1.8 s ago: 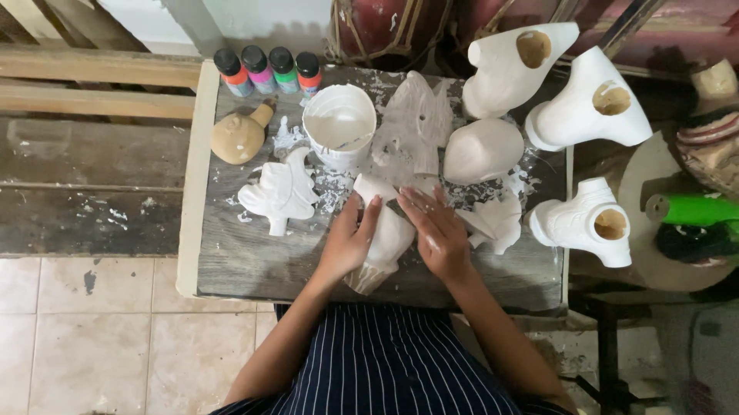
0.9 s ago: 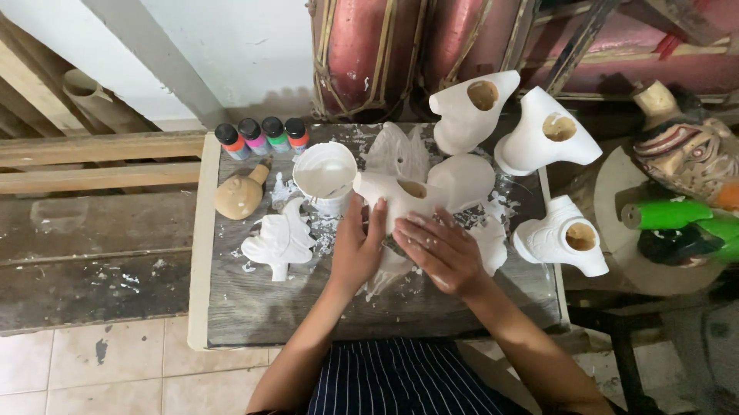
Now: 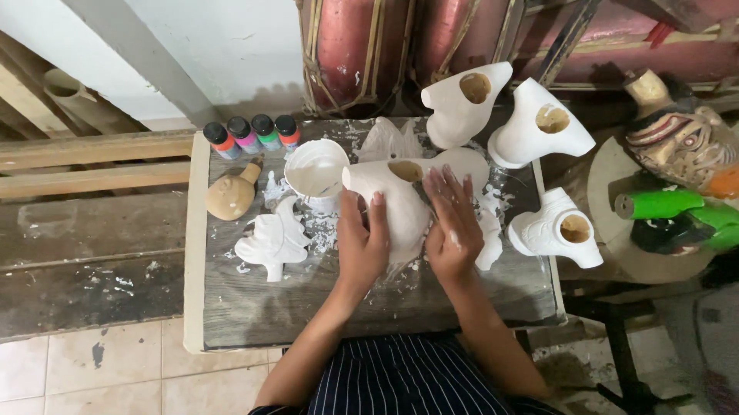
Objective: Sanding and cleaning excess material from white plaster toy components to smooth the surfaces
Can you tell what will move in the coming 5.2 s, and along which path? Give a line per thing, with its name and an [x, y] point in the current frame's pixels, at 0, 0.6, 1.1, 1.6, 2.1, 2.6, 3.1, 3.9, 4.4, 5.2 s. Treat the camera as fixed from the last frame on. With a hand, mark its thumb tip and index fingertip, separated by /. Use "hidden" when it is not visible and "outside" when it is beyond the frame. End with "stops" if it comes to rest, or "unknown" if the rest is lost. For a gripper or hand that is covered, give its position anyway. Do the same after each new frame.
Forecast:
white plaster-coated puppet torso: [397, 205] [393, 194] [393, 194] [404, 199] [403, 199] [392, 188] [398, 188] [401, 200] [407, 210] [398, 228]
small dark sandpaper piece: [424, 195] [415, 216] [419, 210] [439, 181] [438, 184] [421, 206] [427, 201] [435, 204] [459, 195] [491, 184]
left hand: [373, 196]/[374, 207] [363, 185]/[365, 203] [363, 188]/[365, 205] [373, 198]/[372, 192] [375, 188]/[372, 204] [362, 186]/[362, 194] [381, 189]/[363, 171] [368, 192]/[368, 189] [376, 193]/[380, 204] [400, 210]/[379, 187]
right hand: [438, 203]/[424, 180] [431, 228]/[418, 205] [432, 220]/[420, 197] [451, 193]/[442, 169] [455, 198]/[445, 172] [438, 221]/[426, 194] [442, 215]/[433, 189] [451, 218]/[441, 191] [470, 188]/[457, 158] [506, 181]/[510, 170]

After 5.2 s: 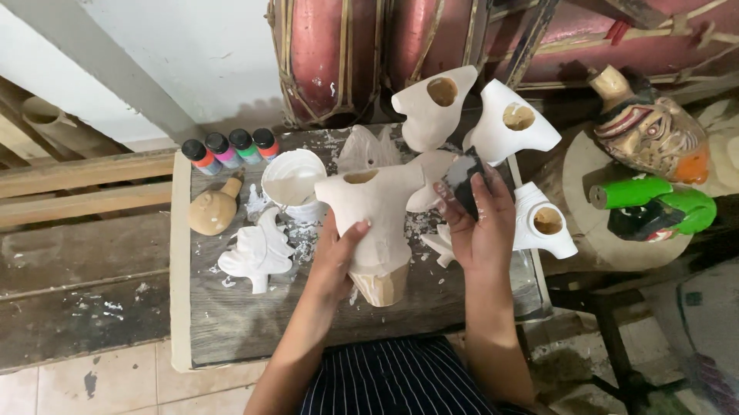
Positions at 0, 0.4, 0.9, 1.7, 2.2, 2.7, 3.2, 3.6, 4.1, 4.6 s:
white plaster-coated puppet torso: [374, 229] [381, 227] [377, 239] [381, 222] [394, 224] [384, 208] [383, 200] [374, 192] [372, 189] [379, 186]
small dark sandpaper piece: [463, 182] [430, 192] [395, 224] [386, 237] [405, 204] [402, 231] [398, 212] [398, 213] [396, 220] [390, 207]
left hand: [372, 211]/[356, 191] [394, 256]/[363, 200] [411, 273]/[377, 211] [415, 263]/[379, 214] [427, 258]/[388, 202] [417, 258]/[372, 200] [422, 243]/[370, 197] [412, 232]/[354, 184] [410, 231]/[348, 185] [402, 233]/[356, 167]
right hand: [476, 178]/[480, 167] [434, 206]/[424, 188] [407, 254]/[386, 228] [396, 247]/[379, 242] [414, 216]/[396, 200] [403, 255]/[384, 237] [419, 218]/[395, 200] [411, 226]/[395, 206] [410, 227]/[395, 209] [402, 223]/[390, 202]

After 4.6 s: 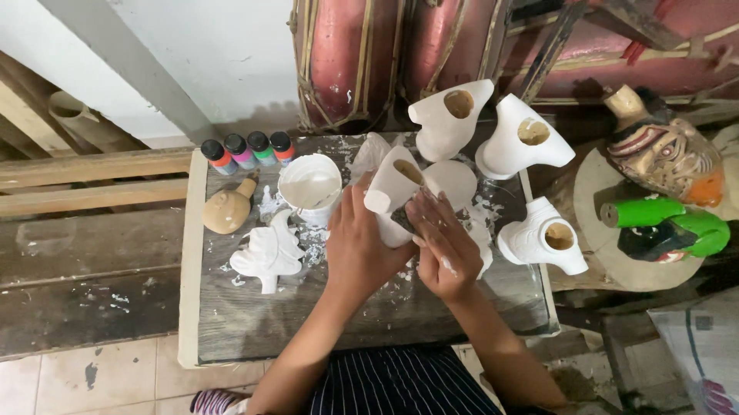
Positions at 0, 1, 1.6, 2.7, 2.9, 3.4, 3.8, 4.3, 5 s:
white plaster-coated puppet torso: [394, 194] [381, 204] [384, 219] [400, 217] [385, 202] [375, 196] [377, 190] [383, 198] [374, 185]
small dark sandpaper piece: [405, 216] [403, 229] [411, 244] [442, 173] [428, 198] [408, 217] [394, 222] [396, 195] [389, 211]
left hand: [414, 242]/[372, 174] [422, 254]/[363, 216] [419, 255]/[368, 205] [426, 252]/[364, 216] [424, 249]/[361, 217] [430, 232]/[364, 211] [421, 233]/[364, 185] [424, 234]/[358, 174] [418, 227]/[354, 177]
right hand: [416, 232]/[405, 211] [430, 243]/[408, 223] [432, 249]/[411, 233] [455, 189]/[446, 159] [436, 223]/[426, 197] [416, 231]/[405, 211] [405, 231]/[393, 219] [410, 199]/[396, 183] [402, 220]/[384, 208]

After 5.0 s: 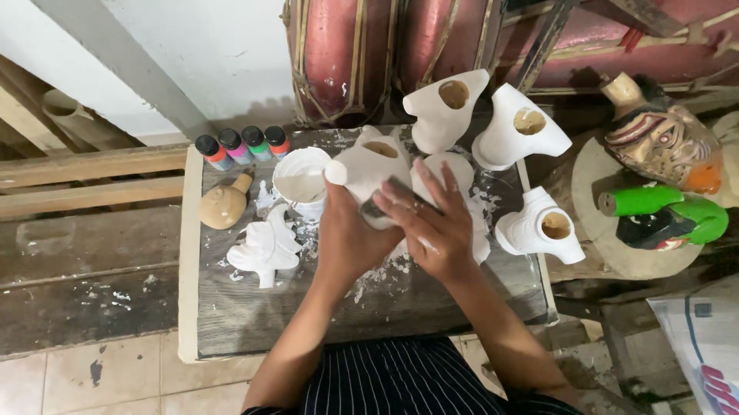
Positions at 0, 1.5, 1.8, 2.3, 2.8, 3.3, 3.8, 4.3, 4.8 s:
white plaster-coated puppet torso: [368, 176] [361, 172] [365, 180] [354, 170] [362, 178] [368, 181] [355, 171] [350, 169] [361, 177]
small dark sandpaper piece: [383, 202] [381, 204] [379, 187] [374, 205] [374, 194] [381, 179] [373, 197] [370, 203] [373, 185]
left hand: [413, 218]/[349, 168] [402, 210]/[334, 165] [406, 211]/[339, 165] [386, 204]/[327, 162] [396, 210]/[334, 171] [403, 215]/[346, 175] [390, 205]/[334, 167] [380, 200]/[322, 161] [397, 210]/[339, 169]
right hand: [396, 211]/[378, 198] [389, 216]/[372, 204] [398, 197]/[379, 179] [383, 216]/[368, 202] [395, 200]/[379, 186] [399, 188]/[383, 170] [384, 212]/[373, 194] [380, 214]/[366, 199] [390, 194]/[376, 177]

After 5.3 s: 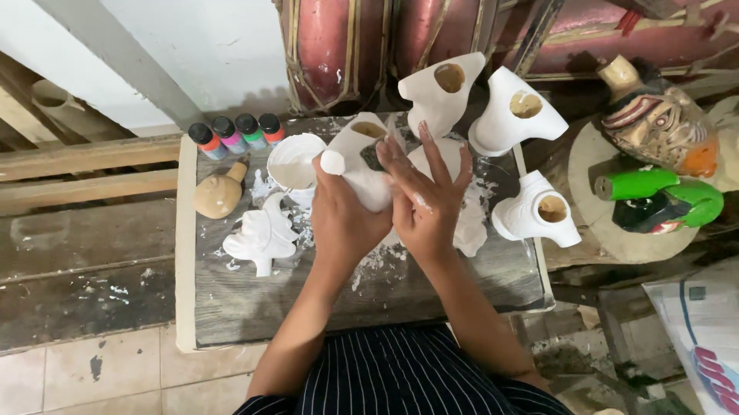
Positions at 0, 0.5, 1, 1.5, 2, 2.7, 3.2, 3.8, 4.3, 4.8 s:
white plaster-coated puppet torso: [358, 161] [351, 156] [346, 161] [363, 174] [365, 178] [365, 188] [372, 191] [372, 197] [366, 202] [366, 202]
small dark sandpaper piece: [373, 157] [372, 177] [372, 184] [395, 155] [398, 148] [402, 166] [407, 157] [405, 158] [434, 162] [436, 185]
left hand: [395, 189]/[336, 155] [396, 190]/[326, 160] [398, 187]/[338, 175] [411, 207]/[347, 180] [403, 217]/[345, 174] [395, 219]/[344, 160] [403, 215]/[352, 160] [381, 212]/[354, 161] [380, 224]/[347, 171] [385, 232]/[344, 179]
right hand: [389, 172]/[377, 150] [391, 189]/[376, 170] [390, 192]/[376, 180] [412, 173]/[400, 158] [413, 168]/[401, 148] [416, 182]/[405, 165] [419, 171]/[408, 153] [419, 177]/[403, 160] [452, 171]/[444, 154] [455, 178]/[450, 170]

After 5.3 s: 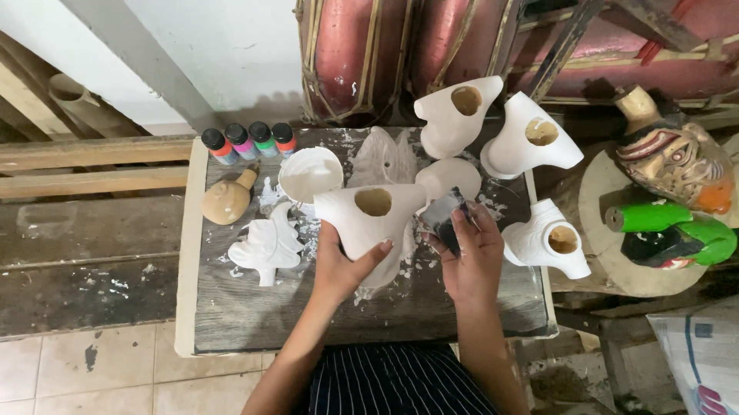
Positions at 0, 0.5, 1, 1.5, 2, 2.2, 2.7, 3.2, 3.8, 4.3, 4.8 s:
white plaster-coated puppet torso: [371, 225] [385, 230] [392, 234] [387, 253] [376, 259] [370, 260] [349, 266] [346, 274] [347, 274] [351, 274] [356, 271]
small dark sandpaper piece: [445, 219] [441, 227] [446, 246] [455, 264] [415, 268] [397, 282] hidden hidden hidden hidden hidden
left hand: [387, 243]/[352, 209] [396, 242]/[374, 213] [395, 234]/[385, 228] [367, 225]/[380, 213] [353, 248]/[354, 239] [351, 243]/[345, 219] [318, 245]/[309, 240] [316, 247]/[338, 245] [313, 244]/[335, 239] [316, 242]/[335, 232] [308, 250]/[333, 239]
right hand: [457, 212]/[460, 207] [458, 227]/[456, 223] [465, 243]/[460, 245] [471, 265]/[472, 257] [426, 279]/[415, 267] [405, 299]/[389, 274] [387, 269]/[379, 253] [374, 275]/[353, 264] [368, 276]/[349, 265] [363, 265]/[343, 255] [347, 277]/[325, 268]

